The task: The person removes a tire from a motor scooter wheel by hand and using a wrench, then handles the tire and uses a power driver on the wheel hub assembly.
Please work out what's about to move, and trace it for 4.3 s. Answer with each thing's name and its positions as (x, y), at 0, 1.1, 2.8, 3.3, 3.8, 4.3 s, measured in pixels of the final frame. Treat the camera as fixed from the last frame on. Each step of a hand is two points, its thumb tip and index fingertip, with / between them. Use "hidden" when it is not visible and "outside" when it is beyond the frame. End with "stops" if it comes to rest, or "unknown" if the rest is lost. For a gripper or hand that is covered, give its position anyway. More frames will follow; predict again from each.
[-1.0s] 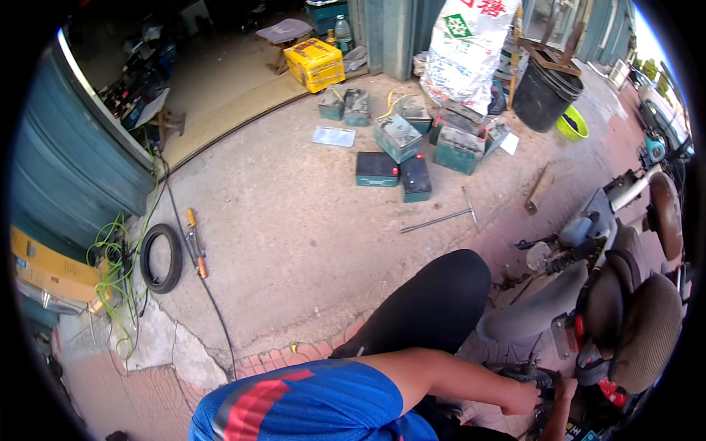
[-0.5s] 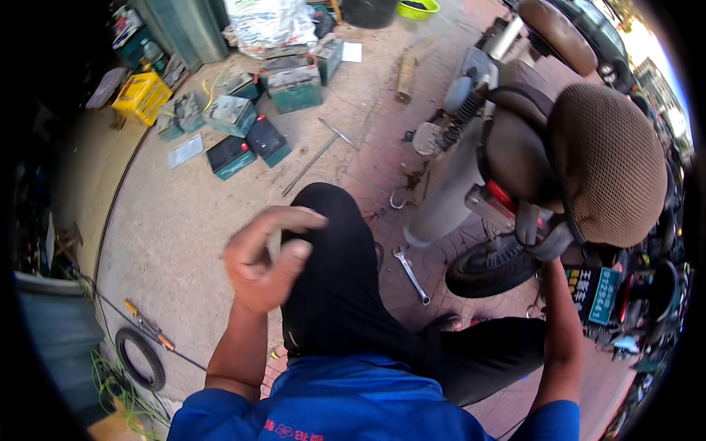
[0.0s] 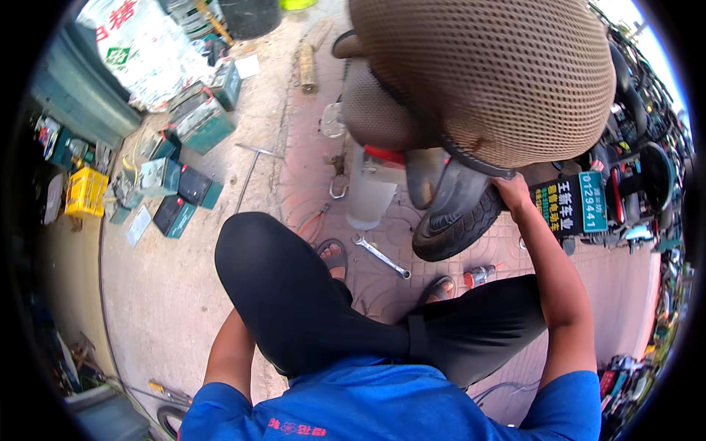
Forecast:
scooter wheel with black tire: (461, 220) (469, 210) (478, 215) (473, 214) stops
red-handled pliers: (314, 220) hidden (501, 194) (492, 168) (498, 171) (510, 161)
left hand: (267, 252)/(265, 250) (237, 222)/(236, 211) (489, 196)/(506, 173) (480, 184)/(482, 168) (479, 171)/(481, 165) (497, 173)/(497, 174)
right hand: (488, 175)/(507, 177) (481, 187)/(494, 172) (502, 182)/(496, 193) (495, 183)/(488, 184) (515, 170)/(506, 158) (511, 166)/(512, 166)

